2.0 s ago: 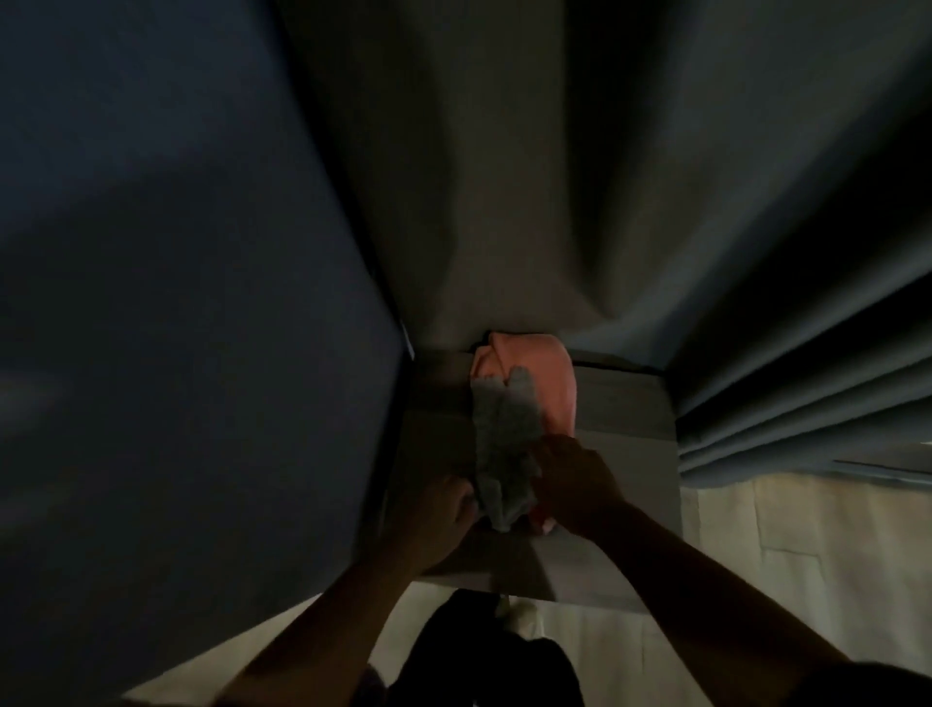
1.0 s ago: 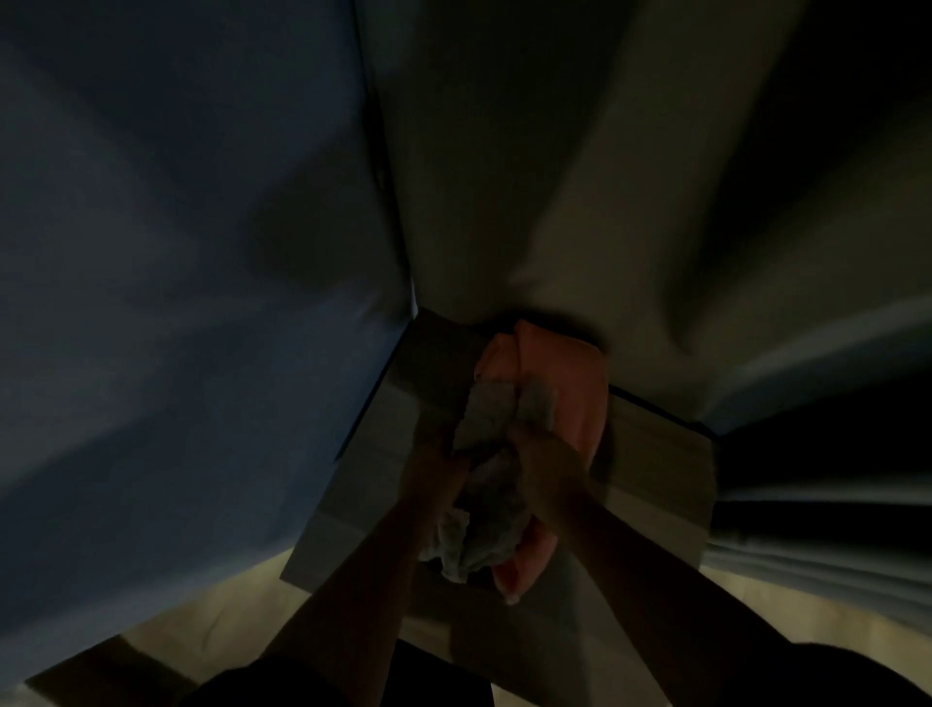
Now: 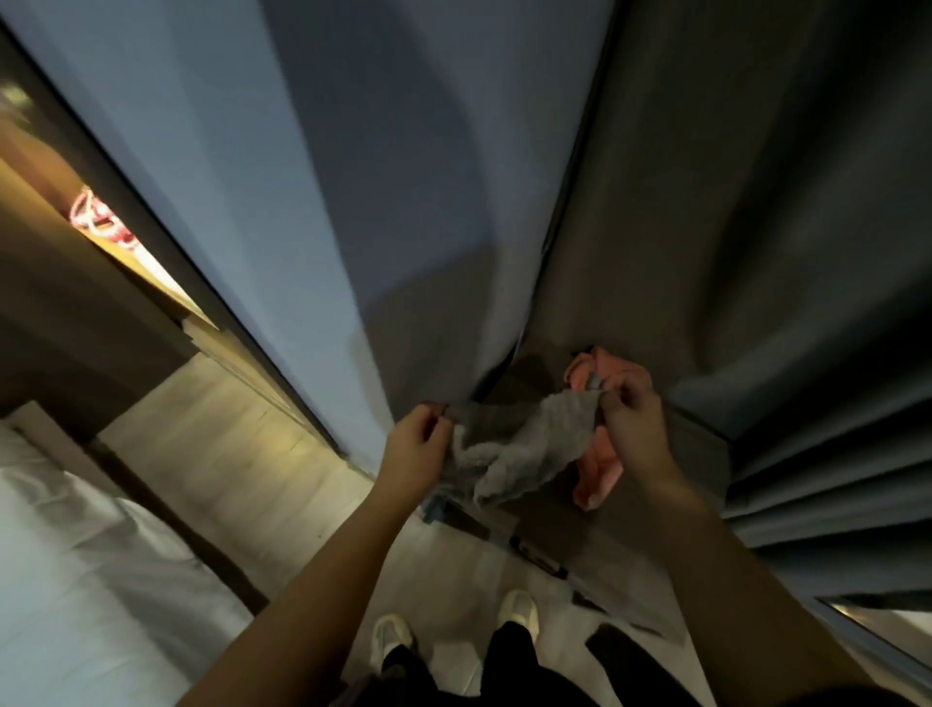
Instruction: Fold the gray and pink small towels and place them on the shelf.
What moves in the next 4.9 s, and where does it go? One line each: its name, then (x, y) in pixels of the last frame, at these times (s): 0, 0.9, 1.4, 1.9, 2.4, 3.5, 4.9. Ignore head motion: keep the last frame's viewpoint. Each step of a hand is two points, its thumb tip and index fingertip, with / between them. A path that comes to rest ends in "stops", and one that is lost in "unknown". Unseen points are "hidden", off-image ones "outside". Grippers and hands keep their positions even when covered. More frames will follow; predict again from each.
gray textured small towel: (517, 445) (496, 460) (505, 455) (499, 470) (297, 545) (10, 341) (37, 274)
pink small towel: (597, 423) (601, 423) (604, 423) (564, 482) (438, 505) (157, 343) (128, 286)
left hand: (445, 415)/(455, 419) (497, 412)/(509, 410) (499, 407)/(507, 409) (469, 419)/(482, 415) (264, 462)/(282, 460) outside (48, 241)/(56, 244)

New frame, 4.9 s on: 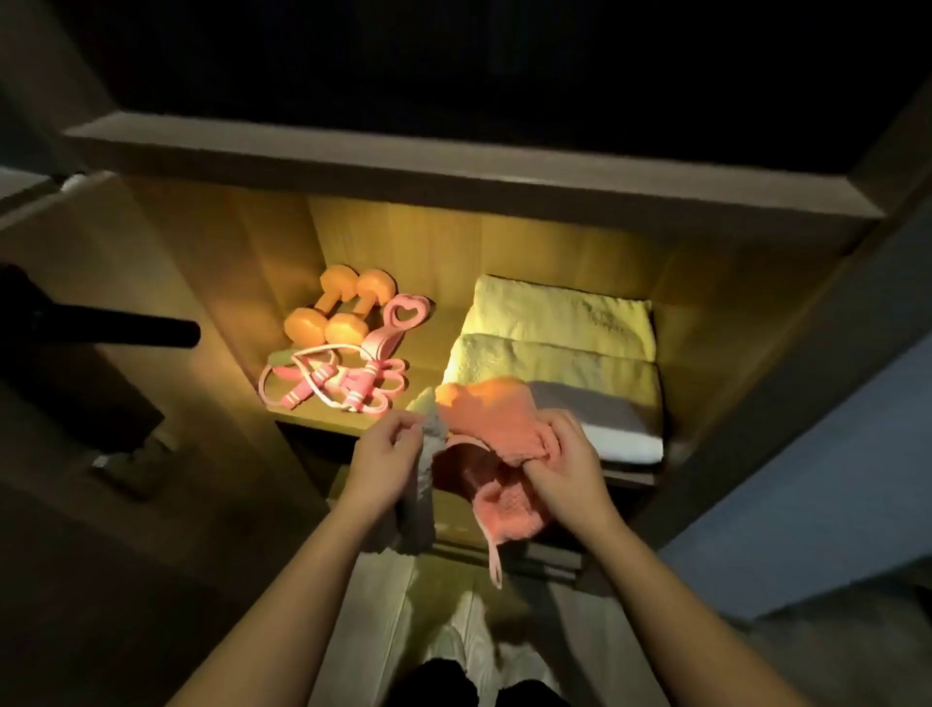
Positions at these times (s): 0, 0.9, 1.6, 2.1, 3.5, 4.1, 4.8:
gray textured small towel: (415, 481) (353, 680) outside outside (521, 634) (518, 632) (489, 618)
pink small towel: (495, 455) outside outside outside outside stops
left hand: (418, 423)/(431, 424) (334, 555)/(354, 556) (427, 586)/(442, 604) (433, 597)/(448, 608) (462, 573)/(470, 606) (427, 595)/(431, 564) (389, 572)/(398, 544)
right hand: (519, 453)/(520, 423) outside outside/(497, 659) outside (564, 553)/(537, 548) (627, 581)/(610, 573) (613, 612)/(598, 602)

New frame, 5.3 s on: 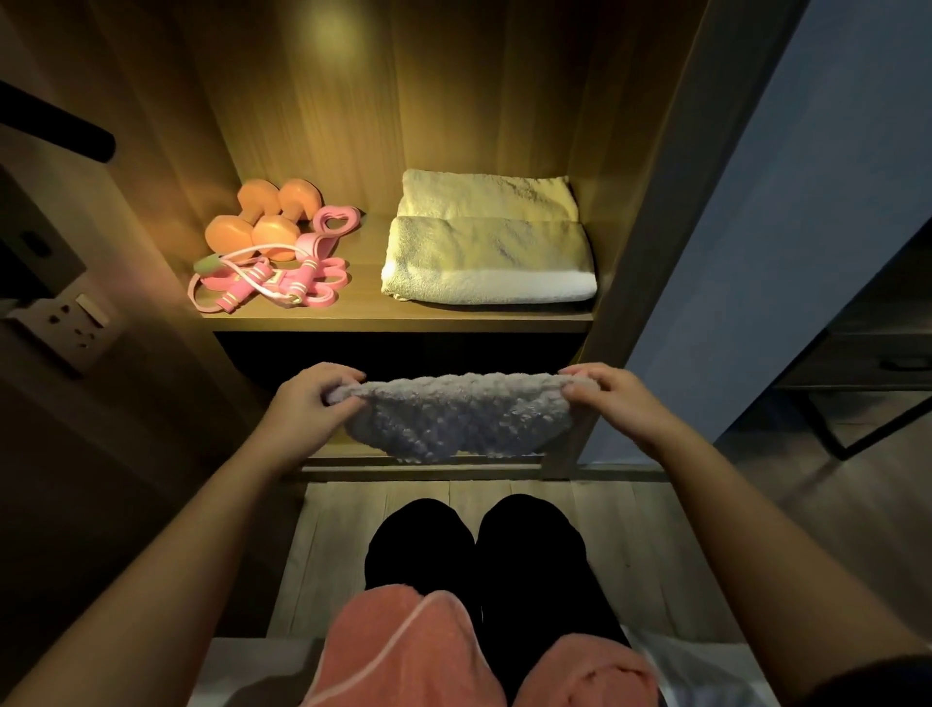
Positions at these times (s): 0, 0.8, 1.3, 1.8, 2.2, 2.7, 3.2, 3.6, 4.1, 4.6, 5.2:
gray textured small towel: (460, 413) (439, 414) (476, 400) (469, 416) (454, 374) (451, 350) (493, 344) (469, 383) (463, 434) (472, 441) (450, 448)
left hand: (358, 396)/(367, 393) (403, 381)/(401, 370) (426, 328)/(439, 336) (458, 331)/(447, 327) (449, 321)/(441, 306) (391, 254)/(394, 259) (458, 305)/(461, 311) (433, 304)/(443, 315) (410, 341)/(413, 356) (422, 393)/(420, 377) (465, 398)/(457, 378)
right hand: (562, 386)/(561, 396) (506, 414)/(505, 373) (498, 363)/(483, 357) (474, 344)/(463, 330) (491, 296)/(494, 307) (508, 275)/(510, 292) (531, 248)/(521, 276) (510, 327)/(500, 336) (501, 378)/(491, 374) (516, 370)/(519, 373) (470, 432)/(464, 403)

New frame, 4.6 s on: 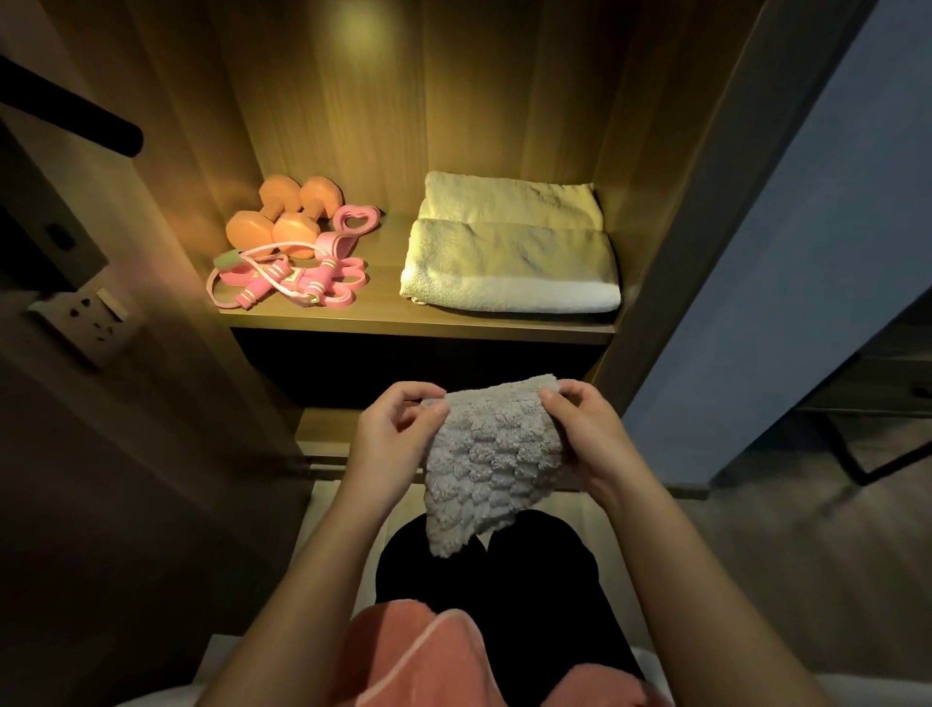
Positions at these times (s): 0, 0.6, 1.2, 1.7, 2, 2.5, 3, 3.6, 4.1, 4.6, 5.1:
gray textured small towel: (489, 456) (469, 465) (489, 440) (494, 439) (477, 437) (480, 441) (478, 403) (477, 368) (483, 316) (494, 237) (504, 231)
left hand: (441, 404)/(440, 388) (487, 414)/(479, 392) (433, 433)/(445, 413) (436, 426)/(437, 417) (424, 415)/(424, 405) (421, 413)/(418, 405) (477, 334)/(479, 316) (487, 386)/(479, 354) (387, 280)/(391, 275) (432, 241)/(423, 201) (443, 215)/(442, 220)
right hand: (537, 384)/(540, 387) (490, 448)/(484, 417) (529, 426)/(517, 399) (532, 426)/(527, 400) (530, 437)/(504, 387) (522, 409)/(546, 398) (496, 382)/(488, 356) (498, 346)/(473, 356) (558, 291)/(548, 286) (551, 223)/(573, 198) (576, 209)/(564, 217)

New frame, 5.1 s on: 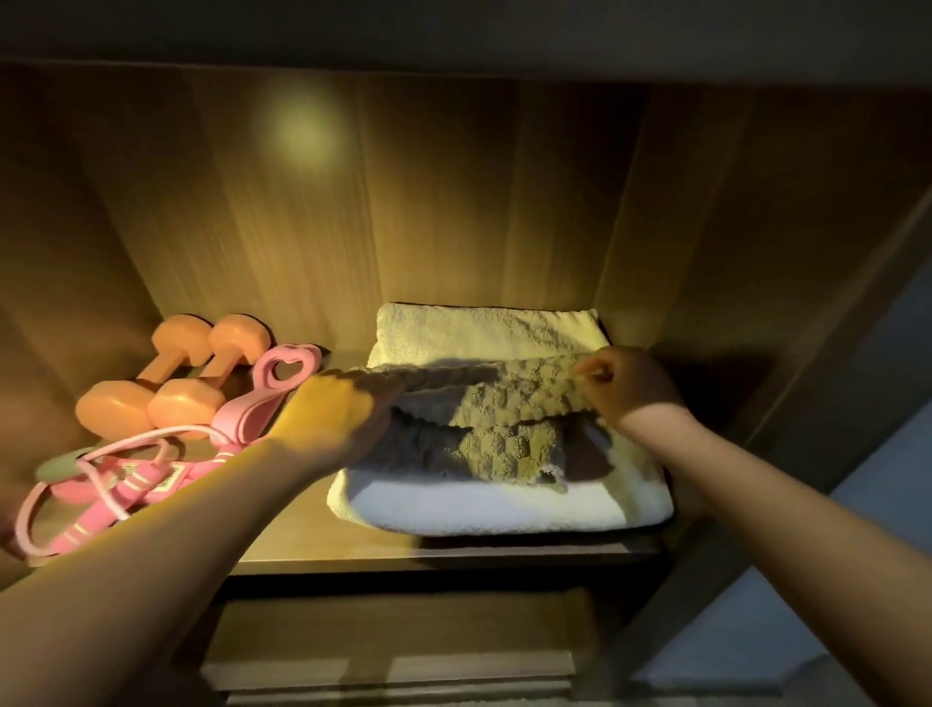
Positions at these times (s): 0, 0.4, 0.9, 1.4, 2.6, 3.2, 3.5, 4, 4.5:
gray textured small towel: (488, 415) (470, 425) (491, 423) (494, 421) (486, 416) (484, 431) stops
left hand: (392, 397)/(392, 398) (356, 455)/(359, 414) (429, 446)/(415, 421) (439, 363)/(422, 361) (382, 366)/(361, 360) (477, 446)/(466, 392) (445, 443)/(399, 386) unknown
right hand: (590, 371)/(574, 382) (573, 437)/(577, 440) (570, 390)/(577, 397) (547, 368)/(557, 382) (585, 360)/(603, 359) (495, 422)/(496, 380) (530, 418)/(549, 380) (476, 429)/(481, 379) (476, 430)/(481, 377)

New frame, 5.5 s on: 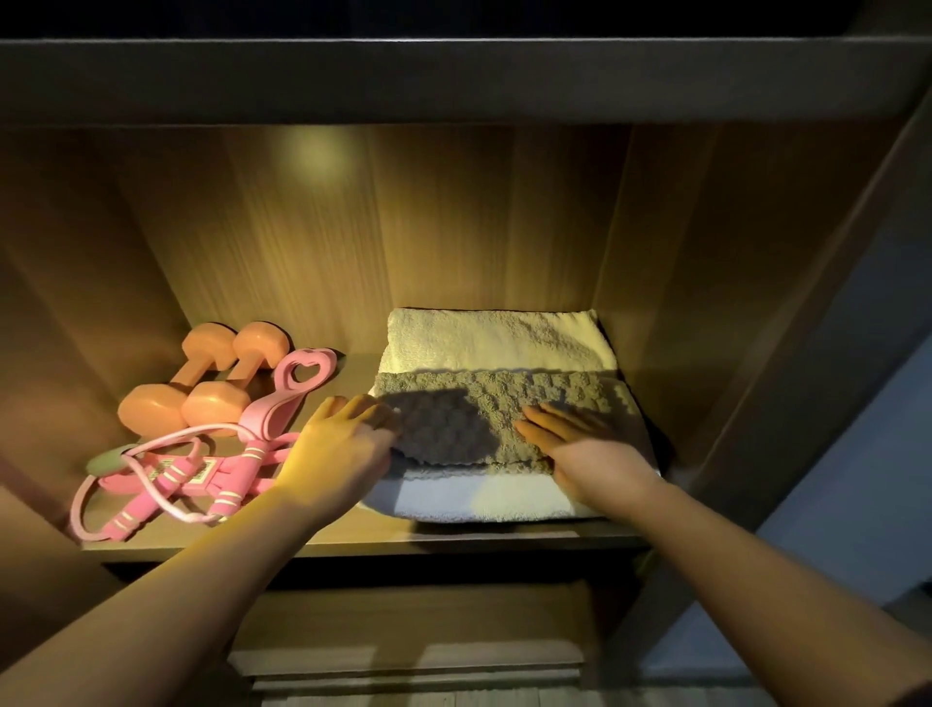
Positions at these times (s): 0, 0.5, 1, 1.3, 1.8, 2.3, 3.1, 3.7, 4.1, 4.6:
gray textured small towel: (498, 418) (498, 417) (489, 419) (489, 419) (479, 424) (475, 417) (564, 415) (554, 416) (533, 426) (484, 484)
left hand: (378, 452)/(380, 437) (359, 478)/(376, 448) (467, 429)/(461, 379) (466, 403)/(457, 366) (414, 381)/(403, 380) (425, 367)/(418, 378) (531, 411)/(532, 363) (515, 381)/(492, 376) (500, 447)/(495, 392) (429, 488)/(417, 492)
right hand: (561, 451)/(517, 408) (590, 457)/(538, 411) (502, 416)/(490, 381) (494, 406)/(487, 373) (486, 399)/(488, 362) (488, 407)/(496, 374) (569, 382)/(583, 373) (577, 394)/(597, 379) (563, 410)/(554, 395) (507, 422)/(521, 439)

